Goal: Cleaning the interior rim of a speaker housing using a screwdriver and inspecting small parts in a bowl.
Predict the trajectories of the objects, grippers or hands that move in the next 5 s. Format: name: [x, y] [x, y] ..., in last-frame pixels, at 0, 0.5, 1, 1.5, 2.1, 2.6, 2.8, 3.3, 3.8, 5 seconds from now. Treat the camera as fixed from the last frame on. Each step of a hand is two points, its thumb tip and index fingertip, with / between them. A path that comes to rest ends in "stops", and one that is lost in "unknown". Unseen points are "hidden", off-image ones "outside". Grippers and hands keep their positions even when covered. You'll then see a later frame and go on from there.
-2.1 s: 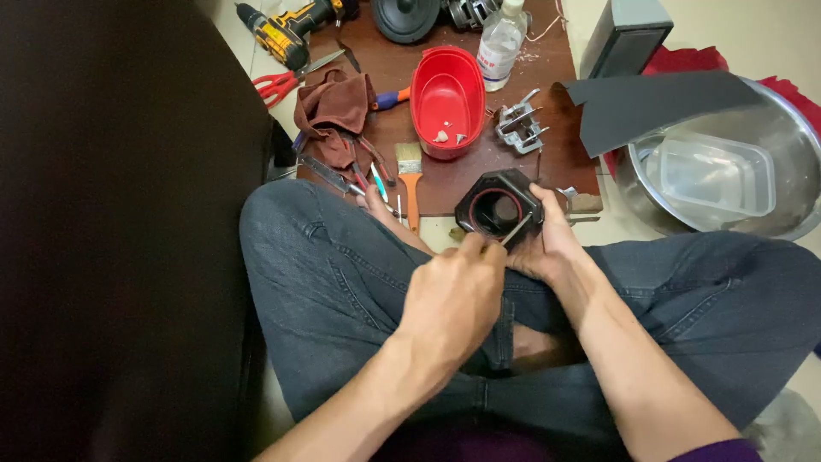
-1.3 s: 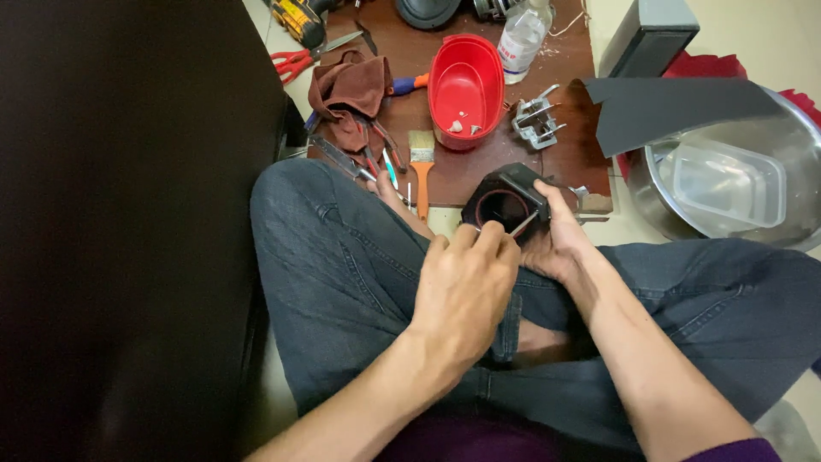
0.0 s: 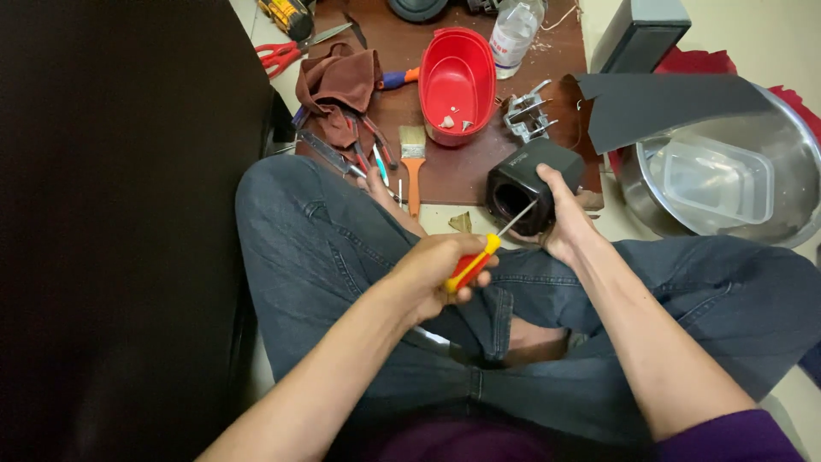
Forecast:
yellow and red screwdriver: [490, 246] [546, 213] [532, 231] [511, 238] [488, 245] [476, 248] [480, 244] [486, 237] [493, 245] [493, 242]
left hand: [484, 239]/[489, 246] [554, 245]/[534, 237] [524, 225]/[530, 229] [551, 246]/[540, 230] [484, 263]/[485, 237] [464, 238]/[470, 260] [473, 263]/[471, 244] [491, 240]/[480, 243] [489, 258]/[488, 243] [498, 252]/[485, 235]
right hand: [536, 163]/[546, 188] [562, 161]/[541, 184] [568, 166]/[536, 183] [566, 165]/[542, 190] [538, 161]/[528, 186] [525, 163]/[559, 185] [525, 164]/[555, 185] [541, 162]/[536, 187] [549, 160]/[526, 186] [543, 163]/[536, 186]

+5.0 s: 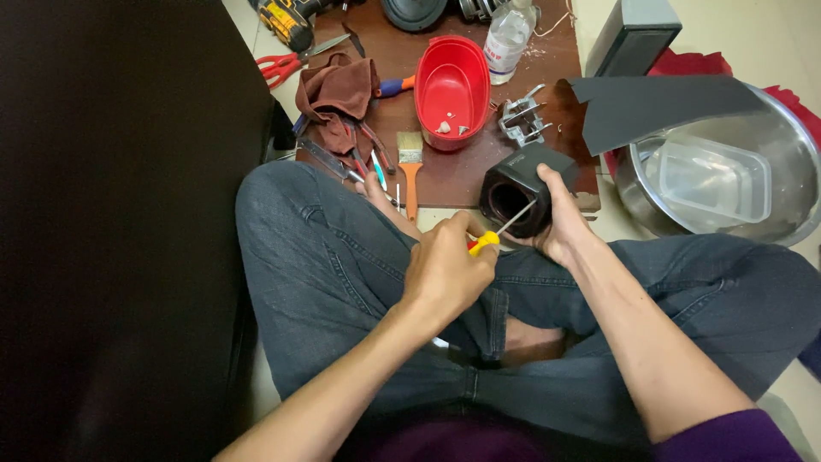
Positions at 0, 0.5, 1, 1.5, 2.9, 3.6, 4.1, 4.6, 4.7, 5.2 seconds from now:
yellow and red screwdriver: [489, 241] [494, 246] [484, 231] [478, 238] [489, 246] [494, 230] [502, 230] [510, 223] [510, 222] [476, 209]
left hand: [493, 251]/[481, 235] [479, 250]/[493, 261] [496, 237]/[471, 226] [481, 249]/[477, 228] [481, 248]/[489, 258] [490, 249]/[490, 220] [500, 233]/[496, 239] [511, 233]/[501, 219] [509, 237]/[499, 219] [478, 223]/[470, 210]
right hand: [538, 164]/[533, 187] [541, 164]/[535, 187] [539, 162]/[535, 186] [536, 159]/[540, 183] [539, 159]/[531, 187] [545, 156]/[529, 185] [550, 153]/[522, 184] [564, 164]/[528, 180] stops

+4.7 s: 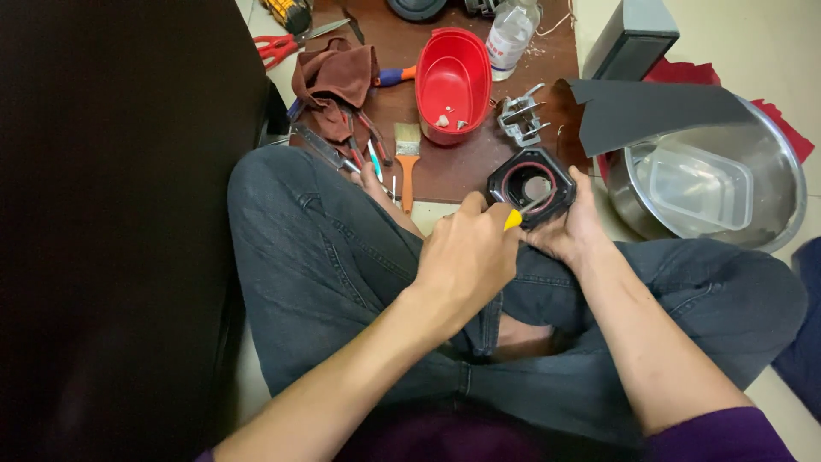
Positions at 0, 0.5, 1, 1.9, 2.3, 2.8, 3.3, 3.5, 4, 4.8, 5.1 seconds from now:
yellow and red screwdriver: [513, 219] [480, 205] [447, 180] [465, 168] [464, 168] [440, 182] [422, 154] [426, 135] [441, 114] [449, 110] [437, 125]
black speaker housing: [531, 187] [528, 186] [512, 184] [510, 181] [514, 178] [520, 165] stops
left hand: [511, 235]/[502, 216] [482, 219]/[473, 206] [458, 190]/[438, 187] [477, 178]/[454, 170] [477, 175]/[456, 169] [452, 190]/[434, 186] [436, 164]/[416, 149] [433, 151]/[420, 130] [445, 122]/[436, 119] [449, 118]/[444, 116] [433, 129]/[423, 127]
right hand: [569, 164]/[531, 178] [564, 164]/[520, 178] [552, 165]/[497, 187] [554, 178]/[554, 184] [548, 164]/[553, 153] [507, 188]/[544, 151] [507, 186]/[553, 145] [510, 187]/[553, 147] [512, 186]/[554, 149] [518, 185]/[559, 149] [517, 186]/[550, 154]

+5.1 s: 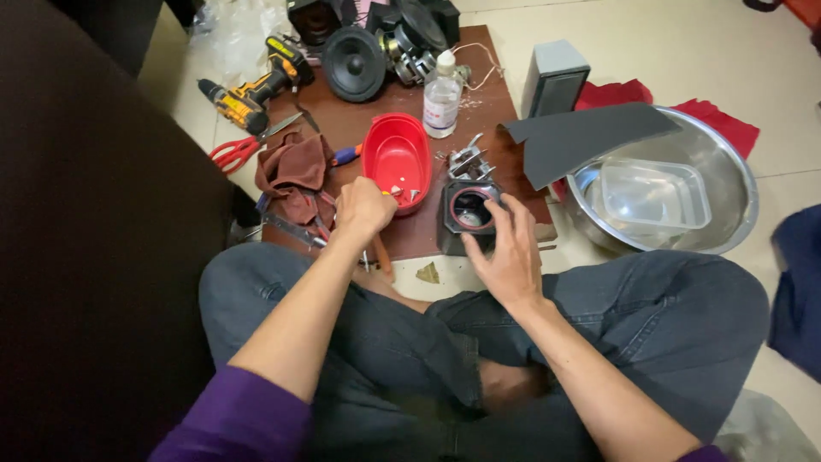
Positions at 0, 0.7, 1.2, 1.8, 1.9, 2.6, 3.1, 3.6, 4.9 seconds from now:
yellow and red screwdriver: [386, 194] [375, 248] [383, 244] [386, 244] [386, 244] [388, 245] [373, 238] [347, 229] [349, 229]
red oval plastic bowl: [396, 162] [400, 204] [395, 210] stops
left hand: [381, 199]/[375, 197] [374, 254]/[373, 249] [379, 248]/[368, 247] [381, 249]/[369, 250] [380, 250]/[368, 249] [386, 246]/[368, 247] [375, 239]/[372, 239] [346, 234]/[341, 225] [348, 235]/[341, 226]
right hand: [466, 236]/[488, 202] [468, 244]/[473, 223] [466, 243]/[467, 227] [465, 243]/[468, 226] [465, 243]/[468, 226] [465, 242]/[468, 225] [457, 244]/[455, 236] [404, 242]/[405, 243] [412, 234]/[410, 239]

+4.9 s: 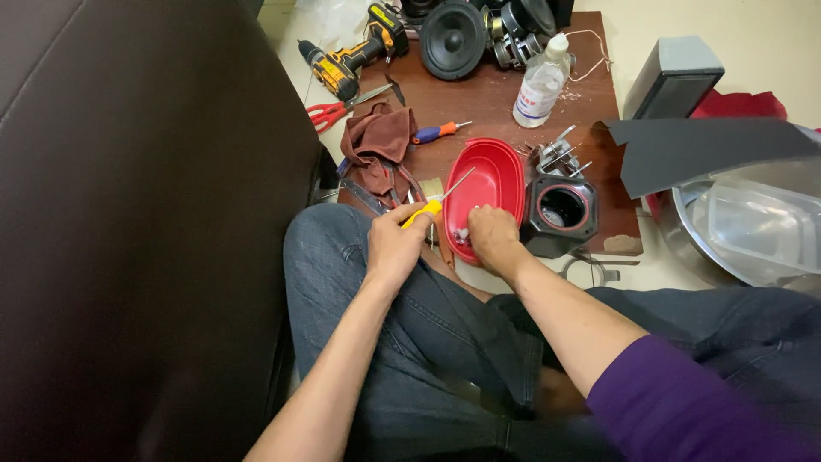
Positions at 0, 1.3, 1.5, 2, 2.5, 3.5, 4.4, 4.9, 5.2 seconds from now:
yellow and red screwdriver: [432, 208] [457, 261] [459, 263] [459, 266] [465, 270] [448, 257] stops
left hand: [431, 213]/[424, 203] [451, 269]/[451, 256] [451, 270]/[453, 257] [449, 275]/[455, 262] [463, 275]/[468, 260] [441, 257]/[444, 246] stops
right hand: [484, 224]/[480, 228] [537, 234]/[534, 223] [536, 235]/[534, 225] [538, 242]/[533, 233] [543, 235]/[545, 219] [515, 263]/[516, 260] [503, 265]/[508, 267] [511, 266]/[511, 263] [537, 249]/[533, 249]

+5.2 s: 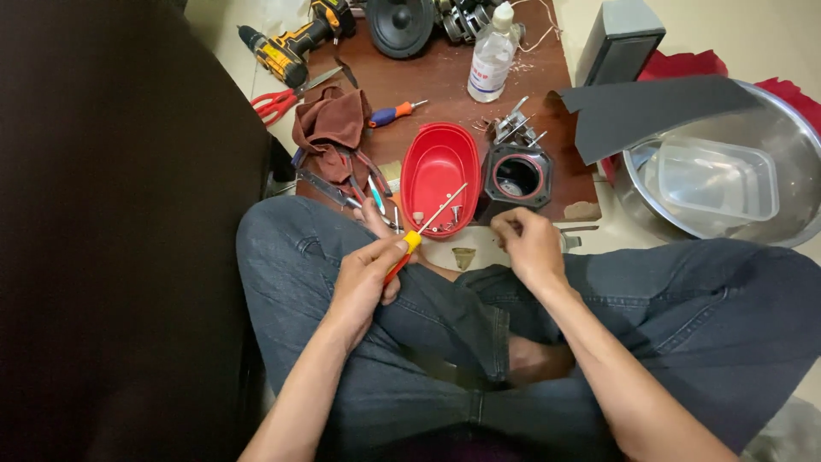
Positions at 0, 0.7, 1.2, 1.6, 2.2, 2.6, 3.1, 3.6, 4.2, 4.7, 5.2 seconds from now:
right hand: [497, 223]/[494, 224] [503, 186]/[497, 177] [496, 189]/[491, 181] [494, 190]/[492, 180] [509, 185]/[504, 181] [467, 229]/[463, 225] [450, 220]/[449, 219] [436, 207]/[440, 212] [429, 208]/[430, 201] [540, 199]/[537, 185] [547, 200]/[543, 190]

